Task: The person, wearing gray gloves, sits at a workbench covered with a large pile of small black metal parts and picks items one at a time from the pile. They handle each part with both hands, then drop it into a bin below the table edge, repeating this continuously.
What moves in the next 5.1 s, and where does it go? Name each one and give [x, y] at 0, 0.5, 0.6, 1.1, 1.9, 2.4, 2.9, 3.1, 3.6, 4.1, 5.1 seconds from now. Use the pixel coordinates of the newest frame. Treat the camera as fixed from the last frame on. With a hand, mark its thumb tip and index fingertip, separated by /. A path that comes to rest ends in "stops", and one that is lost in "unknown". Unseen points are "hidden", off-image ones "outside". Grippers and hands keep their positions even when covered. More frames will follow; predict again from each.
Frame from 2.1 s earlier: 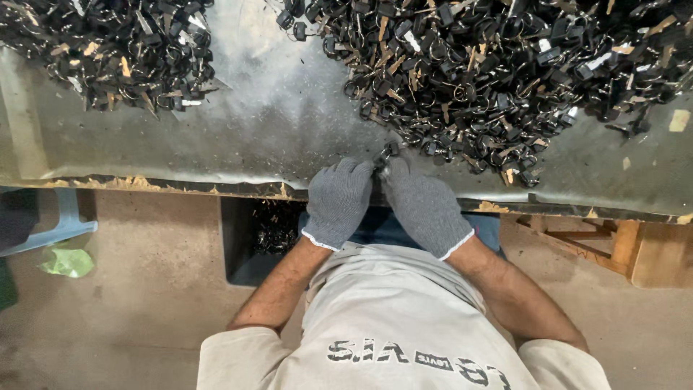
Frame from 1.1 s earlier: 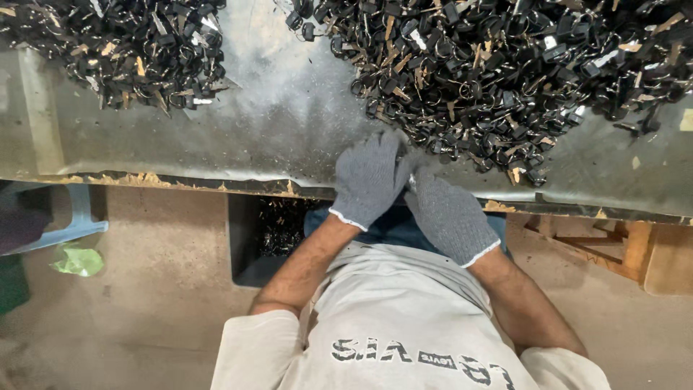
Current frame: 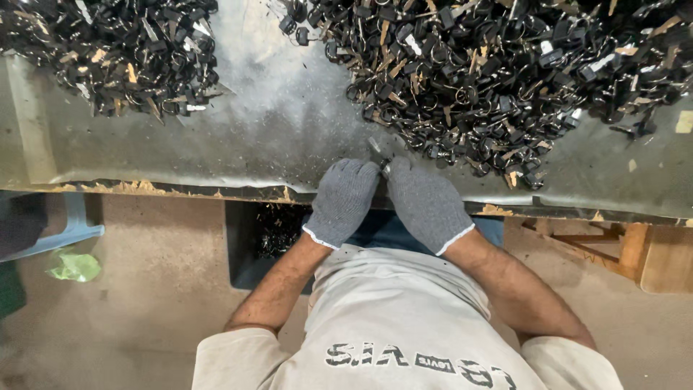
small metal trimming blade: [387, 170] [380, 173] [395, 163] [385, 183] [392, 174] [400, 176] [390, 168] [390, 170] [399, 177] [394, 175] [381, 166]
black-headed keys on a ring: hidden hidden hidden hidden [358, 107] [385, 150] [383, 158] [383, 162] hidden hidden hidden
black-headed keys on a ring: hidden hidden hidden hidden hidden hidden hidden hidden [371, 146] [378, 170] [372, 151]
left hand: [374, 179]/[374, 166] [369, 183]/[370, 156] [369, 183]/[367, 161] [376, 189]/[367, 188] [372, 104]/[363, 100] [378, 167]/[366, 139] [372, 173]/[372, 164] [373, 175]/[373, 167] [388, 160]/[375, 133] [370, 170]/[361, 140] [369, 171]/[369, 162]
right hand: [392, 181]/[401, 173] [382, 183]/[388, 163] [384, 182]/[392, 147] [395, 190]/[401, 183] [390, 188]/[401, 170] [400, 188]/[410, 169] [394, 182]/[399, 165] [401, 177]/[406, 170] [397, 191]/[408, 167] [392, 194]/[403, 173] [388, 179]/[397, 170]

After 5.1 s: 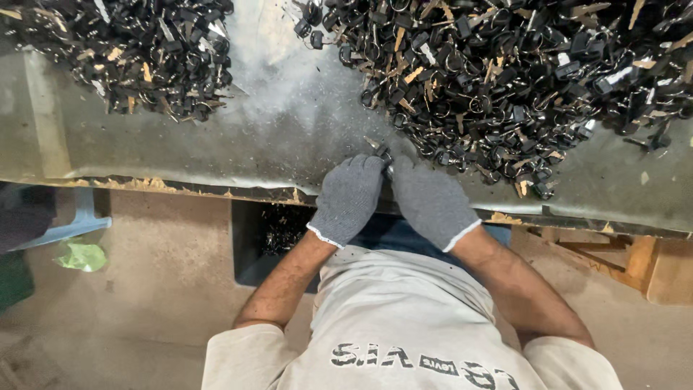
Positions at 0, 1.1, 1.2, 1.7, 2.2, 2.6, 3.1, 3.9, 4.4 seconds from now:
small metal trimming blade: [390, 170] [389, 172] [392, 170] [391, 179] [407, 185] [405, 178] [403, 170] [406, 181] [409, 186]
black-headed keys on a ring: [382, 155] [386, 155] [386, 156] [390, 158] [400, 168] [396, 167] [393, 161] hidden hidden
left hand: [378, 175]/[378, 166] [376, 176]/[383, 155] [375, 176]/[379, 153] [378, 183]/[385, 162] [384, 182]/[379, 174] [381, 189]/[391, 170] [372, 177]/[373, 159] [382, 176]/[388, 159] [394, 172]/[400, 153]
right hand: [397, 183]/[406, 175] [390, 187]/[399, 171] [394, 186]/[408, 160] [389, 190]/[399, 181] [406, 197]/[419, 158] [398, 189]/[408, 184] [403, 188]/[412, 177] [402, 196]/[413, 171] [408, 200]/[420, 179]

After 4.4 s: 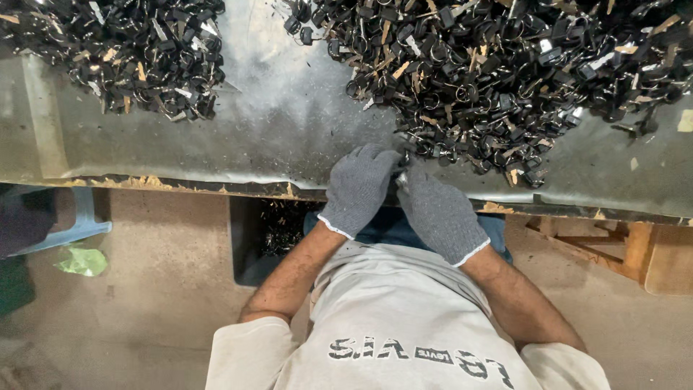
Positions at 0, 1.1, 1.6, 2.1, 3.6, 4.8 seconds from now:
small metal trimming blade: [402, 180] [395, 184] [394, 165] [388, 165] [396, 174] [402, 189]
black-headed keys on a ring: [403, 160] [383, 160] [385, 153] [382, 156] [386, 164] [227, 60]
left hand: [386, 165]/[391, 146] [370, 173]/[372, 144] [375, 168]/[372, 152] [372, 167]/[374, 149] [371, 174]/[366, 171] [408, 152]/[410, 132]
right hand: [401, 193]/[412, 172] [391, 194]/[402, 179] [391, 181]/[402, 169] [393, 177]/[402, 166] [399, 186]/[410, 177] [403, 203]/[413, 186]

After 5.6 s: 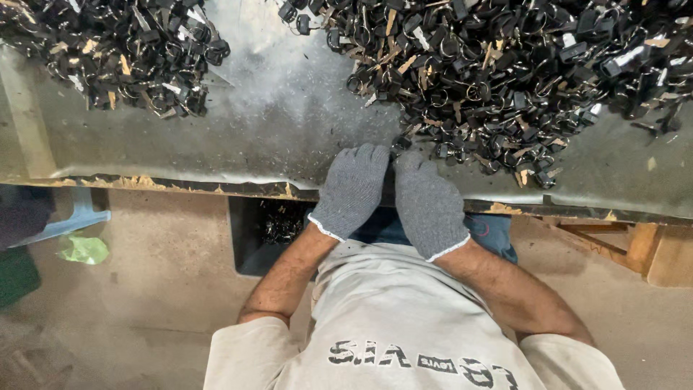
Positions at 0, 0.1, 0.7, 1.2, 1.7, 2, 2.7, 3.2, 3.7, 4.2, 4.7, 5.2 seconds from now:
small metal trimming blade: [402, 171] [402, 169] [399, 157] [406, 152] [401, 161] [398, 165] [389, 174] [415, 169] [425, 167] [399, 162] [398, 166] [397, 169]
black-headed keys on a ring: [398, 146] [400, 143] [399, 147] [397, 143] [399, 144] [396, 149] [396, 155] [397, 163] hidden hidden hidden hidden
left hand: [378, 170]/[382, 152] [383, 174]/[388, 155] [381, 168]/[384, 154] [382, 165]/[381, 140] [382, 168]/[389, 152] [379, 169]/[379, 158] [376, 177]/[384, 157] [385, 187]/[379, 168] [387, 166]/[384, 141] [378, 170]/[380, 155] [378, 168]/[380, 143] [377, 171]/[377, 162]
right hand: [406, 172]/[418, 163] [410, 175]/[417, 162] [404, 166]/[415, 162] [407, 168]/[416, 149] [393, 179]/[400, 162] [405, 178]/[416, 158] [389, 187]/[400, 175] [408, 183]/[420, 149] [417, 180]/[433, 163] [408, 176]/[409, 150] [403, 173]/[416, 164] [404, 181]/[414, 157]

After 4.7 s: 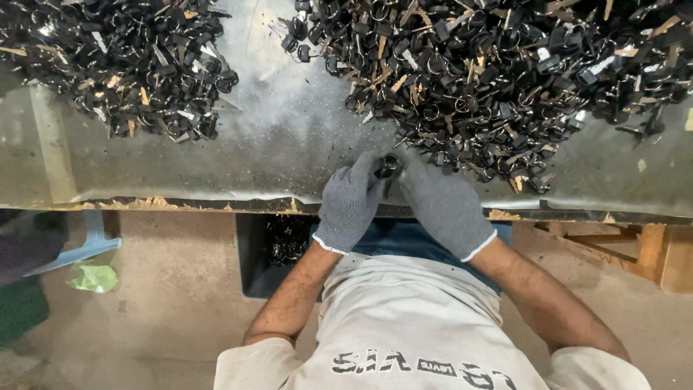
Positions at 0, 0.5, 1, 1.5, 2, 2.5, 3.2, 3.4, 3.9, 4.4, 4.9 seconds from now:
small metal trimming blade: [396, 180] [396, 183] [397, 182] [399, 182] [412, 177] [403, 180] [391, 183] [386, 179] [393, 186] [403, 176] [413, 180]
black-headed keys on a ring: [389, 166] [389, 168] [385, 170] [251, 138] [212, 133] stops
left hand: [378, 183]/[378, 158] [377, 185]/[376, 176] [385, 191]/[379, 191] [384, 142]/[378, 129] [387, 177]/[381, 157] [379, 181]/[382, 167] [376, 189]/[387, 165] [375, 186]/[382, 164] [382, 192]/[372, 191] [389, 200]/[379, 195] [381, 169]/[381, 154]
right hand: [402, 186]/[414, 177] [403, 194]/[412, 171] [394, 198]/[405, 181] [404, 195]/[414, 175] [411, 195]/[421, 172] [408, 183]/[411, 159] [402, 187]/[411, 178] [388, 190]/[402, 169] [403, 192]/[412, 185] [401, 194]/[409, 164] [408, 194]/[420, 169]

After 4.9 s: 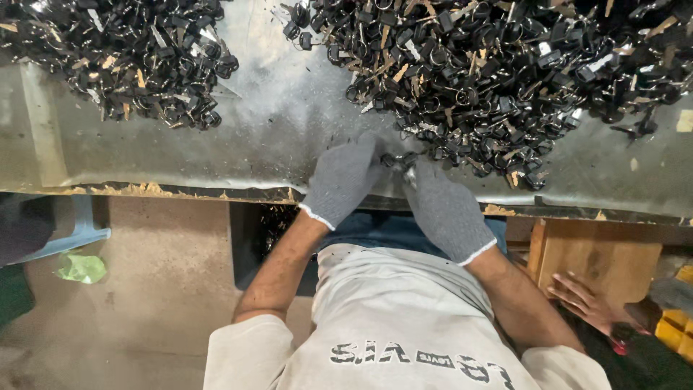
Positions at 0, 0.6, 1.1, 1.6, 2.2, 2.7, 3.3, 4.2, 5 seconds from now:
small metal trimming blade: [410, 174] [406, 170] [401, 165] [392, 172] [396, 177] [398, 180] [386, 186] [406, 187] [407, 182]
black-headed keys on a ring: [397, 161] [390, 160] [384, 157] [392, 159] [393, 159] [394, 164] [397, 166] hidden hidden
left hand: [379, 163]/[379, 147] [376, 184]/[379, 163] [376, 178]/[376, 167] [377, 179]/[377, 163] [376, 187]/[382, 164] [376, 180]/[371, 175] [374, 190]/[382, 166] [207, 115]/[140, 110] [78, 164]/[23, 166]
right hand: [405, 188]/[417, 164] [402, 181]/[404, 177] [395, 176]/[403, 153] [400, 181]/[406, 167] [391, 188]/[400, 181] [399, 193]/[408, 184] [386, 196]/[396, 185] [403, 197]/[410, 159] [401, 190]/[411, 163]

